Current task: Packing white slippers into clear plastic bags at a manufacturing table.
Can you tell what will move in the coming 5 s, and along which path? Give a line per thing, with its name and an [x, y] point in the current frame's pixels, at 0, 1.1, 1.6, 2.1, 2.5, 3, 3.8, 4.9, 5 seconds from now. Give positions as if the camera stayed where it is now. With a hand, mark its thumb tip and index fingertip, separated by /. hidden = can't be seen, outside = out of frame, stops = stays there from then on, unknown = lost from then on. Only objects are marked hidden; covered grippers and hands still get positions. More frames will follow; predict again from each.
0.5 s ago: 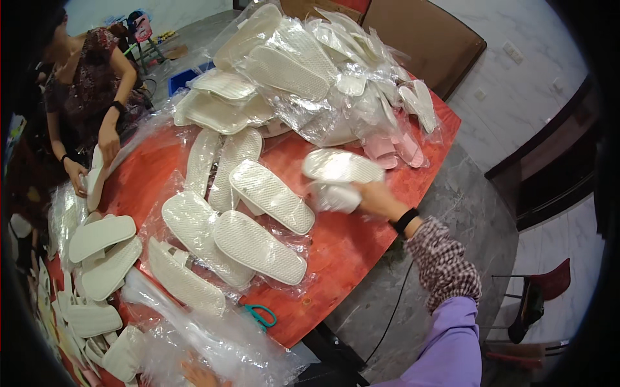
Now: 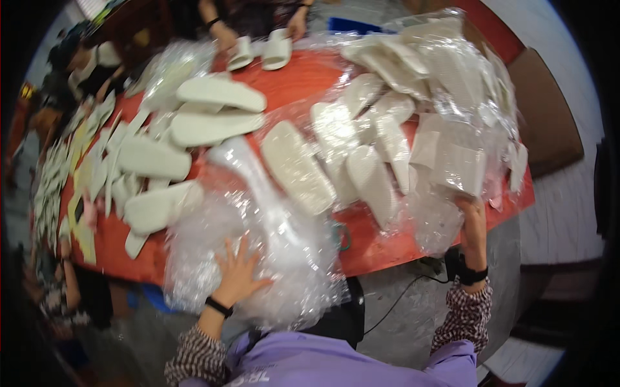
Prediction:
clear plastic bag: [444, 184] [229, 248] [191, 254] [91, 203] [103, 228] [66, 157] [241, 285] [218, 254] [221, 253]
pair of white slippers: [449, 160] [251, 239] [233, 236] [115, 185] [129, 210] [107, 222] stops
left hand: [272, 283]/[256, 255] [195, 264]/[204, 247] [167, 276]/[173, 241] [130, 274]/[133, 264] [214, 337]/[203, 317] [241, 285]/[223, 263] [202, 286]/[194, 268] [179, 258]/[166, 226] [186, 258]/[174, 227]
right hand: [456, 202]/[452, 188] [290, 234]/[293, 215] [248, 254]/[244, 212] [121, 178]/[105, 164] [115, 203]/[97, 179] [49, 147]/[40, 119] [288, 275]/[284, 234] [300, 285]/[294, 252] [281, 287]/[270, 253]

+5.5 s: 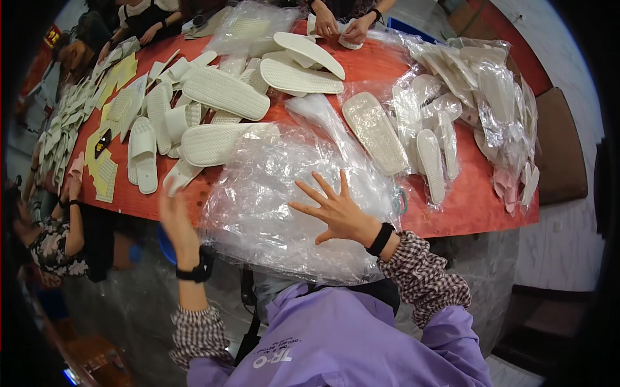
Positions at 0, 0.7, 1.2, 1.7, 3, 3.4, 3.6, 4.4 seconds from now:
clear plastic bag: [291, 198] [308, 205] [308, 205] [308, 205] hidden hidden hidden hidden
bagged pair of white slippers: [438, 158] [438, 158] [438, 158] [438, 158] [458, 134] [318, 201] [321, 204] [310, 205]
long bundle of translucent plastic: [324, 120] [324, 120] [346, 133] [329, 151] [321, 121] stops
left hand: [184, 196]/[175, 180] [303, 209]/[301, 185] [329, 241]/[333, 204] [330, 240]/[321, 212] [300, 213]/[294, 182] [271, 208]/[255, 186] [293, 232]/[271, 188] [221, 183]/[220, 172]
right hand: [321, 247]/[291, 205] [378, 210]/[382, 188] [408, 155]/[404, 141] [362, 220]/[361, 197] [484, 177]/[485, 159] [409, 229]/[399, 221] [389, 189]/[384, 178] [372, 230]/[372, 201]

